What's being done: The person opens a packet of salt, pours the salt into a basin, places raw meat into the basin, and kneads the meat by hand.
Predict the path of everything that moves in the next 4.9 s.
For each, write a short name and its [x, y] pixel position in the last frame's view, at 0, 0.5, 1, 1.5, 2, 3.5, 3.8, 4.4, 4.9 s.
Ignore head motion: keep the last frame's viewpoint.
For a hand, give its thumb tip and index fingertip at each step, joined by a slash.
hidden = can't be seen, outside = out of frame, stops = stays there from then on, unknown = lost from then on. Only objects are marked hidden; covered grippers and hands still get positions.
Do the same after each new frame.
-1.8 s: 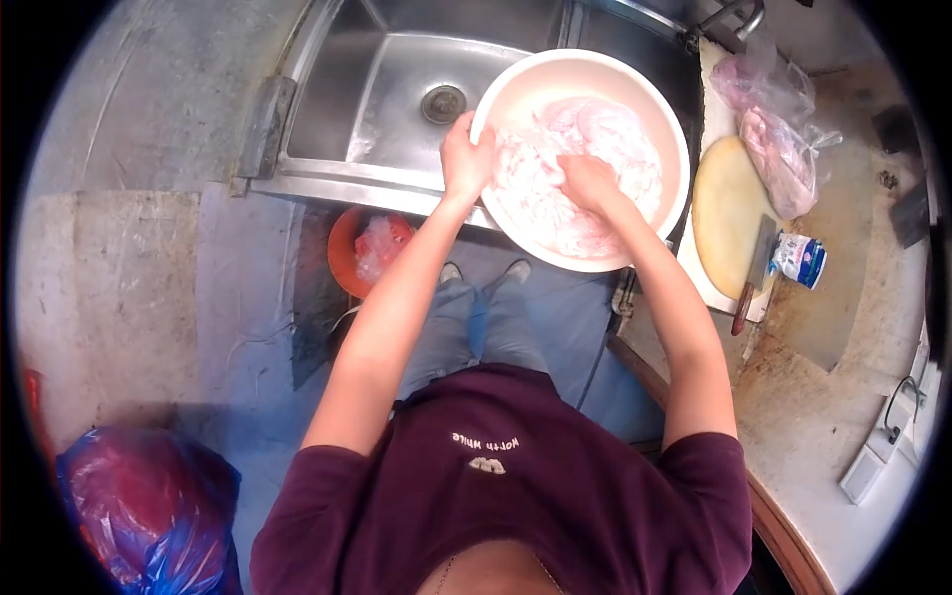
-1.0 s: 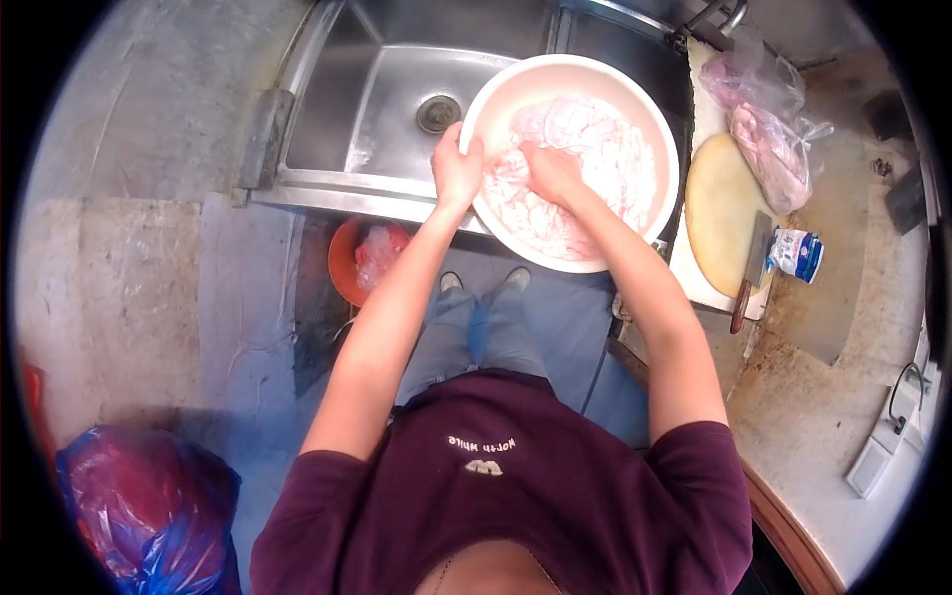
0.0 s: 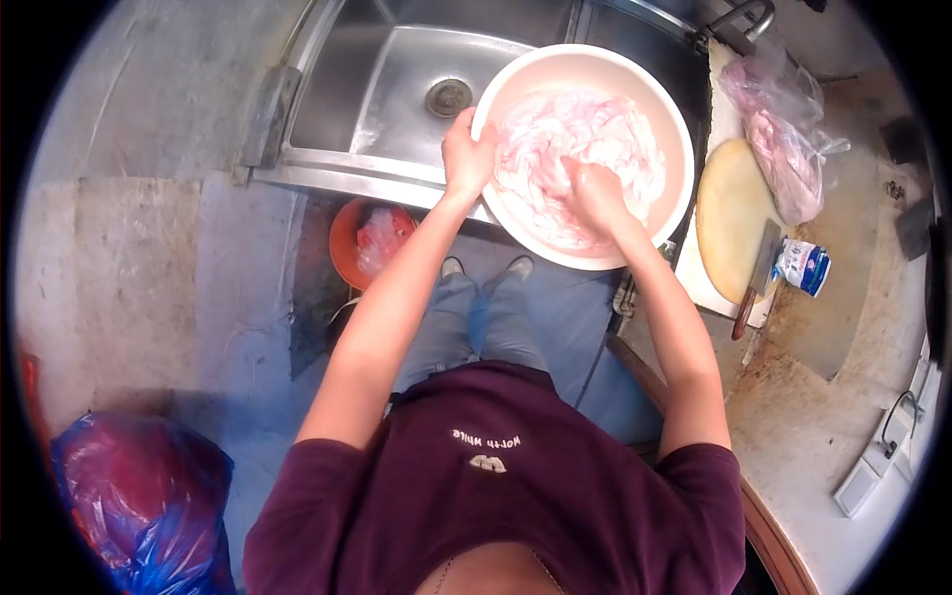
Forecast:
right hand: [562, 190]/[559, 162] [532, 133]/[525, 107] [608, 183]/[609, 138] [577, 151]/[570, 125] [587, 137]/[603, 106] [555, 187]/[544, 173] [533, 175]/[514, 151] [585, 121]/[569, 98] [554, 159]/[549, 129]

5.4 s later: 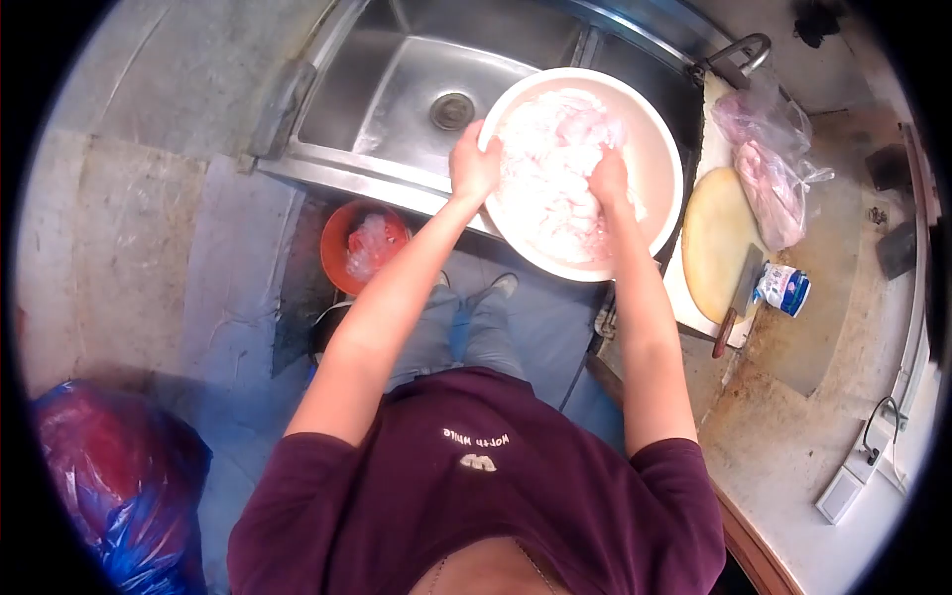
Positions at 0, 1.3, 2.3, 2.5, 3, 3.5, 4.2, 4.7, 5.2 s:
right hand: [587, 168]/[596, 143] [555, 138]/[551, 110] [567, 177]/[559, 156] [600, 173]/[601, 137] [572, 192]/[562, 172] [518, 186]/[512, 159] [590, 164]/[600, 137] [557, 185]/[552, 156] [527, 230]/[524, 220]

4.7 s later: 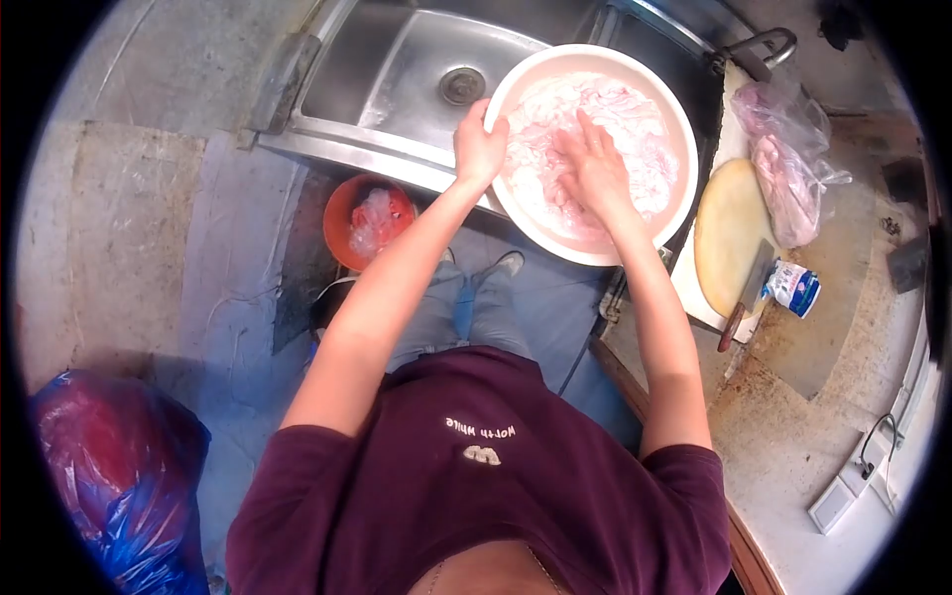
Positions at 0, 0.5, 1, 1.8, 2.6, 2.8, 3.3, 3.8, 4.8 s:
left hand: [502, 118]/[494, 103] [502, 119]/[495, 105] [501, 119]/[494, 104] [503, 120]/[494, 105] [583, 194]/[579, 198] [581, 180]/[580, 189] [580, 161]/[585, 172] [566, 133]/[574, 143] [591, 143]/[592, 153]
right hand: [570, 167]/[566, 136] [537, 211]/[534, 200] [583, 196]/[583, 191] [549, 215]/[553, 214] [605, 188]/[599, 186] [618, 169]/[605, 168] [620, 142]/[611, 146] [564, 166]/[559, 164] [632, 142]/[616, 148]

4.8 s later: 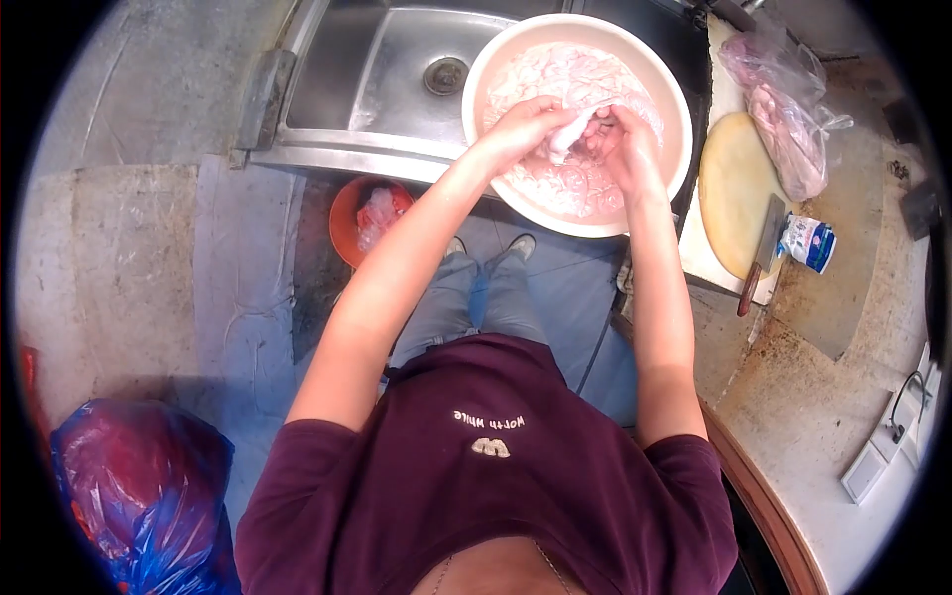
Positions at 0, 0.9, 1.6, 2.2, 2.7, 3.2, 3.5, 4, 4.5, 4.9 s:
left hand: [570, 111]/[574, 121] [568, 133]/[575, 123] [541, 82]/[552, 91] [557, 69]/[555, 80] [541, 59]/[549, 73] [528, 77]/[532, 78] [532, 64]/[534, 53] outside/[651, 16] [483, 35]/[522, 36] [464, 37]/[514, 44]
right hand: [615, 104]/[599, 112] [623, 139]/[621, 156] [670, 154]/[669, 171] [545, 102]/[538, 110] [614, 136]/[614, 157] [670, 143]/[669, 168] [696, 117]/[690, 145] outside/[622, 8] [500, 26]/[484, 23] [512, 37]/[508, 17]

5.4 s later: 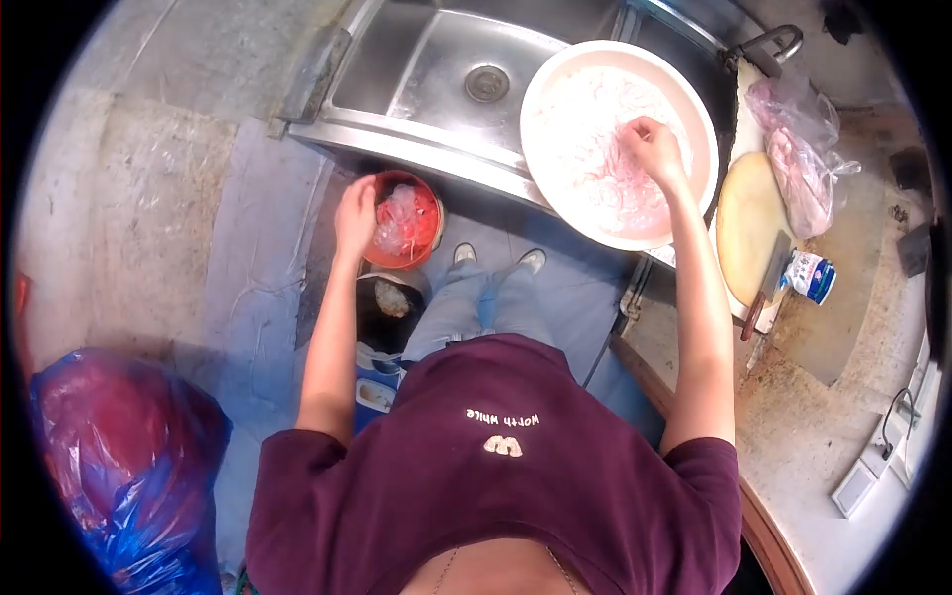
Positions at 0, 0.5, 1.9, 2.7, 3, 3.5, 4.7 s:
pale pink raw meat strips: [607, 149] [615, 148] [635, 147] [628, 147] [621, 146] [622, 146] [629, 148]
left hand: [369, 188]/[371, 177] [417, 124]/[416, 117] [651, 87]/[651, 96] [632, 94]/[634, 102] [636, 134]/[624, 135] [622, 133]/[610, 139] [622, 89]/[620, 107]
right hand: [626, 132]/[627, 134] [607, 128]/[610, 124] [649, 100]/[642, 102] [684, 111]/[676, 110] [678, 105]/[676, 103] [674, 114]/[674, 118] [636, 141]/[637, 138]

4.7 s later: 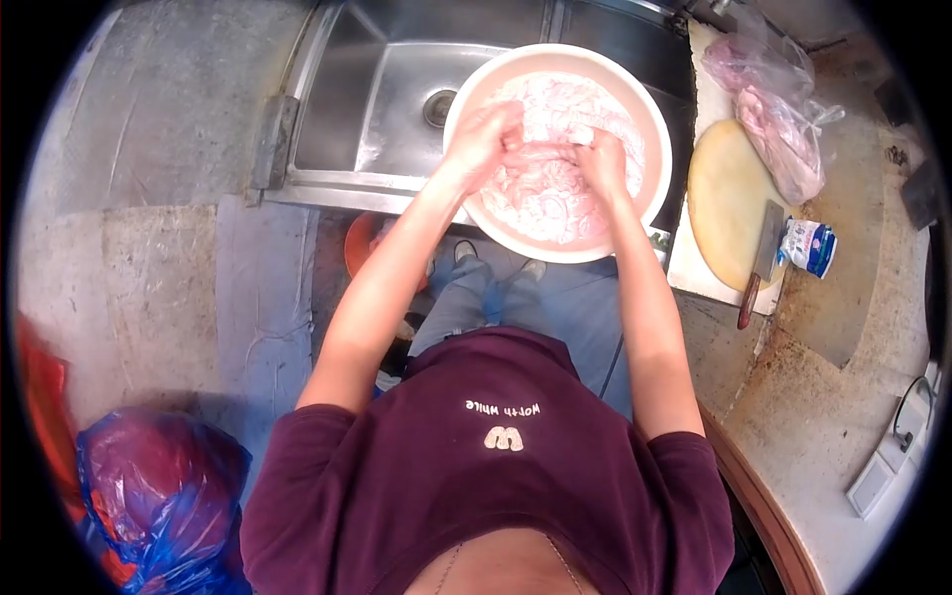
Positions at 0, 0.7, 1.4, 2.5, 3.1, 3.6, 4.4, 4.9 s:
left hand: [517, 104]/[520, 124] [561, 147]/[554, 147] [588, 156]/[588, 159] [584, 143]/[584, 141] [584, 152]/[581, 151] [559, 130]/[555, 133] [547, 119]/[556, 120] [552, 136]/[558, 141]
right hand: [575, 144]/[577, 140] [577, 190]/[583, 157] [578, 175]/[585, 165] [608, 162]/[607, 133] [605, 165]/[596, 142] [602, 169]/[597, 139] [611, 167]/[603, 137] [612, 182]/[607, 166]

